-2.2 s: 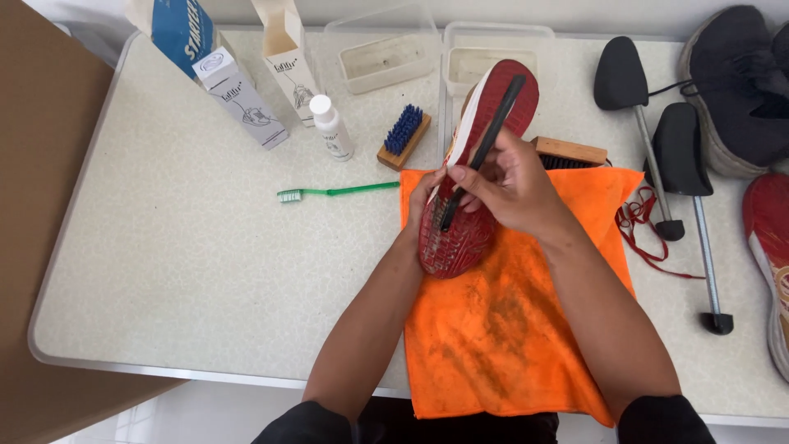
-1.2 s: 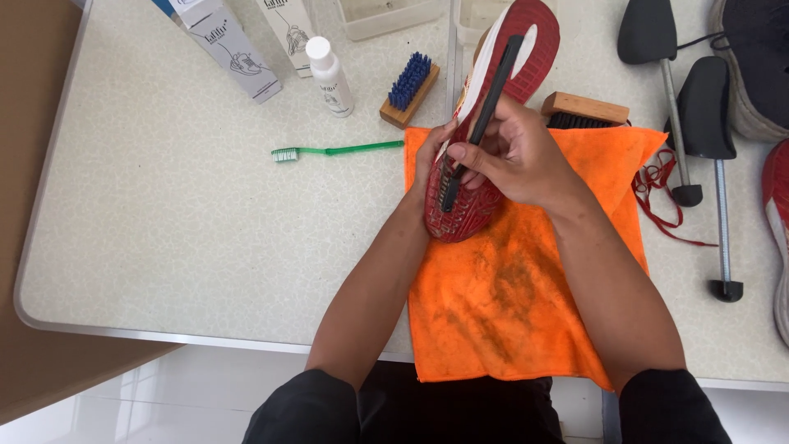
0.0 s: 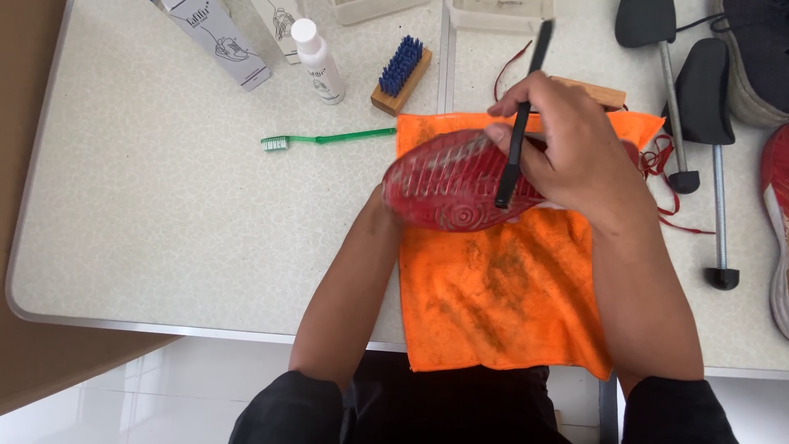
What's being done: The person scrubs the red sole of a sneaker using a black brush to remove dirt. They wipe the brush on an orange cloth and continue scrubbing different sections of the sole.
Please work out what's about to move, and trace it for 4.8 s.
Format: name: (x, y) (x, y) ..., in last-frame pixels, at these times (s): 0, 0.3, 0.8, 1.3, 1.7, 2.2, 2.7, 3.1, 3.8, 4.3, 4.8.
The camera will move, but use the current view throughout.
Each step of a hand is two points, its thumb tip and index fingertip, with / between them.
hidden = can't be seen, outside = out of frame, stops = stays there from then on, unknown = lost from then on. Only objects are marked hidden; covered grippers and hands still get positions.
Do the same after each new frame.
red-soled sneaker: (505, 179) (497, 146) (472, 161) (464, 215) (466, 206) (485, 204) (448, 210) (446, 211) (438, 222) stops
long black brush: (524, 113) (559, 103) (593, 100) (548, 54) (543, 53) (552, 52) (567, 36) (555, 43) (562, 41) stops
left hand: (461, 106)/(490, 125) (391, 114)/(443, 151) (403, 97)/(425, 81) (430, 126)/(460, 117) (422, 101)/(476, 72) (423, 99)/(484, 82) (404, 117)/(497, 104) (402, 119)/(496, 110) (417, 116)/(498, 114) stops
right hand: (491, 127)/(502, 113) (519, 82)/(537, 97) (567, 55)/(547, 87) (535, 63)/(524, 15) (525, 72)/outside (534, 67)/(547, 3) (580, 41)/outside (569, 46)/(527, 6) (562, 50)/outside (542, 111)/outside (543, 124)/outside

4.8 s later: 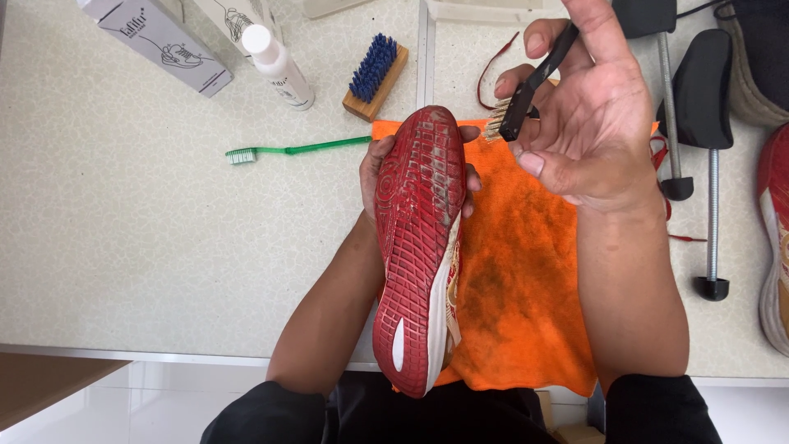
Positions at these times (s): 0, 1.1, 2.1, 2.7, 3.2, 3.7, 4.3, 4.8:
red-soled sneaker: (420, 248) (423, 248) (455, 251) (432, 260) (442, 262) (443, 268) stops
long black brush: (551, 62) (564, 56) (545, 71) (544, 68) (520, 90) (496, 84) (483, 112) (497, 83)
left hand: (389, 139)/(478, 133) (389, 141)/(481, 129) (399, 123)/(482, 115) (401, 126)/(488, 131) (403, 132)/(490, 160) (417, 143)/(442, 170) (421, 137)/(477, 147) (428, 141)/(484, 155)
right hand: (524, 156)/outside (497, 142)/outside (533, 84)/outside (537, 81)/outside (514, 89)/(493, 57) (487, 78)/(498, 51) (469, 132)/(472, 104) (481, 90)/(485, 67)

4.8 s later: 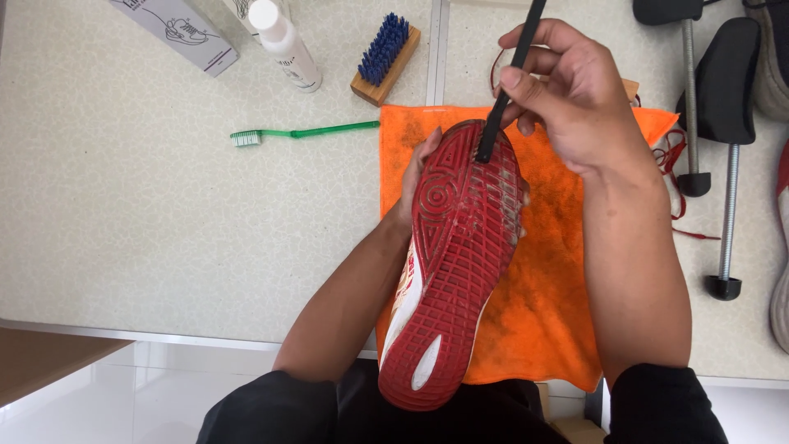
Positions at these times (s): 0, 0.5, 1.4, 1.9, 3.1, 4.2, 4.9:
red-soled sneaker: (451, 261) (451, 258) (445, 256) (425, 248) (414, 251) (409, 247) (403, 248)
long black brush: (515, 68) (515, 63) (524, 81) (523, 73) (505, 76) (503, 85) (472, 124)
left hand: (439, 128)/(497, 144) (432, 123)/(491, 141) (427, 100)/(500, 110) (405, 103)/(479, 114) (406, 117)/(488, 119) (414, 104)/(488, 128) (401, 117)/(487, 114)
right hand: (499, 74)/(503, 50) (495, 71)/(500, 46) (503, 102)/(505, 60) (509, 79)/(513, 60) (490, 90)/(493, 68) (481, 98)/(489, 72) (455, 135)/(463, 119)

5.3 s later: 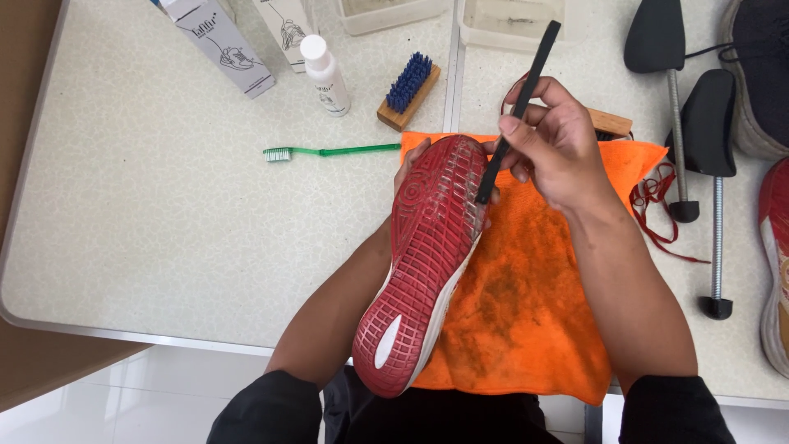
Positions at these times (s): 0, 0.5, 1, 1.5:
long black brush: (518, 112) (527, 100) (537, 98) (518, 114)
right hand: (501, 120)/(511, 101) (513, 102)/(520, 91) (521, 101)/(532, 88) (498, 122)/(511, 107)

